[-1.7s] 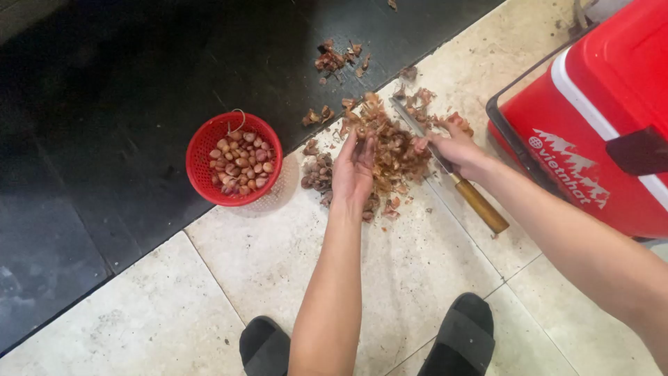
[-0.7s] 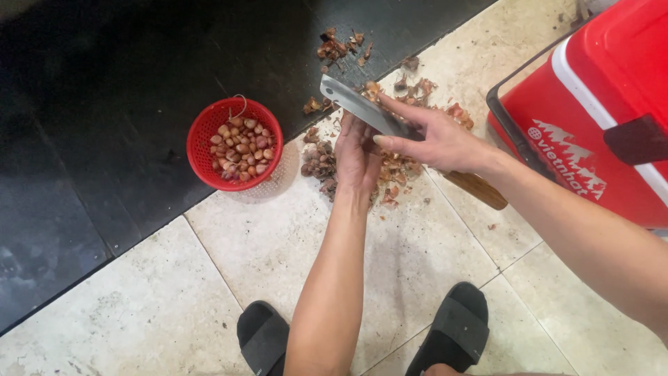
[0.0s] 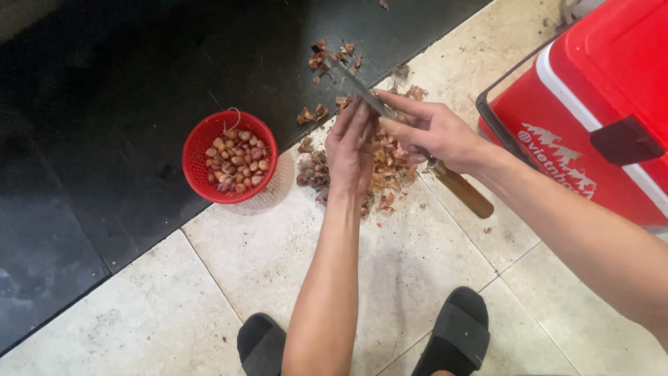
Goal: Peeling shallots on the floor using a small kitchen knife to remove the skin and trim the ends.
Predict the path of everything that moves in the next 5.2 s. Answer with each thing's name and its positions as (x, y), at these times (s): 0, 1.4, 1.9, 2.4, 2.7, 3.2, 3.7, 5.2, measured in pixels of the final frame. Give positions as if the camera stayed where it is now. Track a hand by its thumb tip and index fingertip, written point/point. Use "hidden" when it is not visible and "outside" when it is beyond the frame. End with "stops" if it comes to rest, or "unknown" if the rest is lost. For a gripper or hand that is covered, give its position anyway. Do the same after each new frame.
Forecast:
kitchen knife with wooden handle: (413, 140) hidden hidden (474, 131) (554, 3) (459, 144) (453, 169) (417, 168)
small shallot: (369, 109) hidden hidden hidden outside (365, 125) hidden hidden
left hand: (361, 113)/(363, 96) (348, 187)/(359, 177) unknown
right hand: (390, 126)/(376, 95) (383, 201)/(369, 180) (389, 180)/(373, 157) (441, 78)/(440, 97) outside (429, 88)/(410, 75) (416, 133)/(417, 129) (394, 148)/(394, 137)

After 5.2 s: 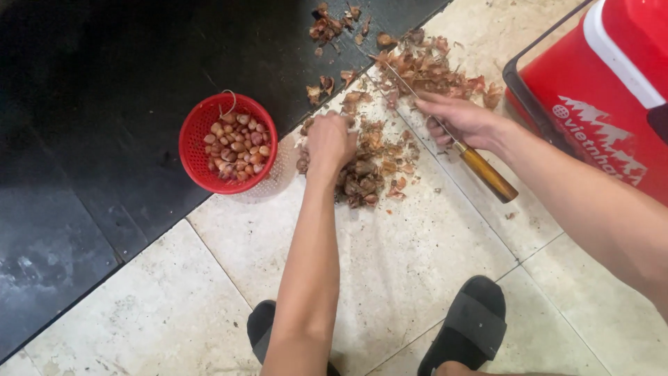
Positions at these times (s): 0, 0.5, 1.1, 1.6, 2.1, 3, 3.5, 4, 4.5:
kitchen knife with wooden handle: (443, 125) (448, 137) (442, 138) (441, 136) (441, 127) (417, 132) (415, 134) (410, 127) (414, 122)
small brown shallot: hidden hidden hidden hidden (357, 115) (368, 97) (373, 95) (368, 84) (367, 96)
left hand: (351, 135)/(351, 125) (361, 117)/(358, 114) (256, 100)/(249, 93) (357, 141)/(358, 136) (369, 117)/(366, 106) (359, 107)/(364, 93) (364, 103)/(366, 87) (359, 85)/(376, 85) (350, 84)/(362, 105)
right hand: (418, 105)/(417, 93) (415, 116)/(412, 102) (408, 117)/(405, 101) (408, 115)/(404, 99) (414, 107)/(411, 92) (399, 115)/(379, 87) (392, 116)/(378, 85) (394, 108)/(374, 78) (406, 99)/(387, 99)

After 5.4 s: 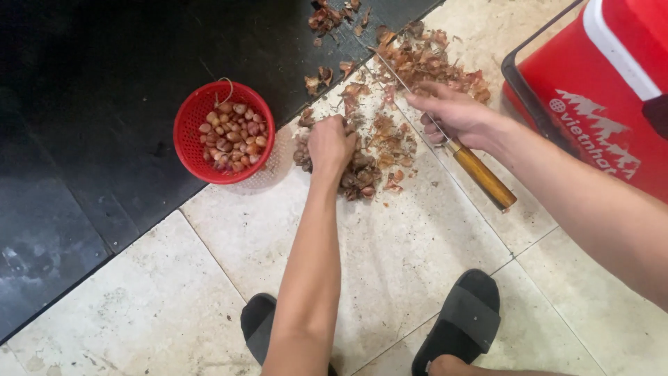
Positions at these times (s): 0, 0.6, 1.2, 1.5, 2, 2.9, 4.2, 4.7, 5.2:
kitchen knife with wooden handle: (438, 127) (435, 156) (440, 163) stops
papery brown shallot: hidden (356, 102) (382, 87) (390, 84) (384, 80) (389, 89) (384, 76) (381, 73) (400, 66)
left hand: (354, 132)/(347, 125) (347, 102)/(355, 96) (375, 94)/(377, 81) (386, 95)/(384, 82) (377, 94)/(374, 75) (395, 91)/(380, 69) (361, 63)/(388, 69) (369, 75)/(379, 65) (377, 71)/(397, 53)
right hand: (406, 101)/(419, 88) (404, 121)/(415, 83) (392, 85)/(387, 75) (399, 80)/(396, 75) (389, 78)/(386, 76) (393, 74)/(397, 79) (423, 20)/(418, 45) (387, 73)/(380, 65) (393, 79)/(392, 60)

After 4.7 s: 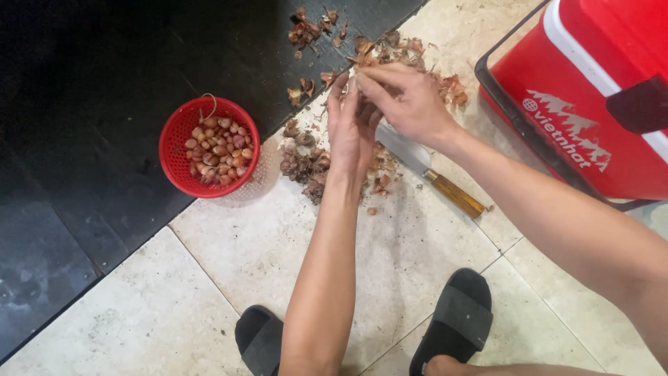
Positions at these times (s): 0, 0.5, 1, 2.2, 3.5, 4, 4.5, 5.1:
papery brown shallot: (361, 84) (379, 76) (366, 81) (354, 113) hidden hidden hidden hidden
left hand: (350, 85)/(359, 75) (357, 82)/(376, 64) (360, 86)/(369, 77) (345, 88)/(359, 93) (345, 75)/(363, 83) (348, 95)/(356, 98) (218, 122)/(230, 117) (316, 90)/(340, 72)
right hand: (367, 84)/(360, 76) (373, 90)/(371, 71) (405, 54)/(393, 67) (383, 73)/(373, 68) (371, 83)/(368, 79) (365, 95)/(364, 97) (385, 103)/(382, 97) (353, 101)/(353, 96)

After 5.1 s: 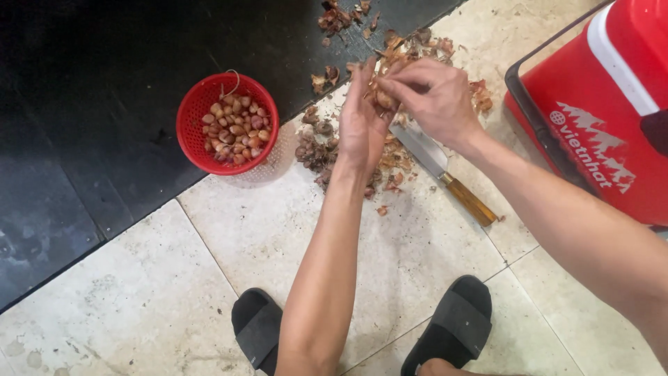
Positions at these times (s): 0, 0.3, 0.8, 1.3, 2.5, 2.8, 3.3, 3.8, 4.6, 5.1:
pale purple shallot: (385, 98) (405, 77) (392, 70) (393, 74) (394, 84) (388, 83) (389, 90) (397, 81) (374, 87) (412, 82)
left hand: (348, 73)/(371, 59) (387, 84)/(384, 60) (380, 84)/(376, 64) (384, 85)/(375, 66) (375, 85)/(379, 71) (366, 85)/(375, 72) (370, 85)/(382, 83) (381, 89)/(382, 76) (353, 80)/(367, 84) (402, 97)/(400, 90)
right hand: (384, 89)/(384, 84) (406, 64)/(403, 60) (395, 80)/(392, 76) (406, 80)/(399, 78) (399, 71)/(398, 68) (406, 64)/(402, 59) (409, 68)/(407, 63) (396, 92)/(394, 68) (399, 98)/(389, 78) (409, 73)/(404, 76)

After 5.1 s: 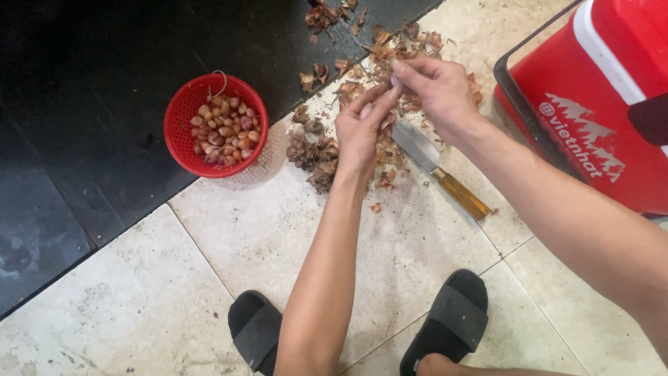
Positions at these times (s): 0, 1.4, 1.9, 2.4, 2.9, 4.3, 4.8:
pale purple shallot: (396, 81) (251, 123) (228, 142) stops
left hand: (392, 94)/(389, 87) (223, 112)/(243, 91) (350, 93)/(348, 77) (276, 104)/(268, 101) (370, 137)/(367, 130) (337, 112)/(342, 108) (354, 119)/(357, 106)
right hand: (397, 69)/(392, 72) (366, 112)/(361, 106) (376, 87)/(377, 80) (419, 103)/(418, 89) (382, 131)/(381, 124) (420, 143)/(437, 124) (416, 131)/(418, 118)

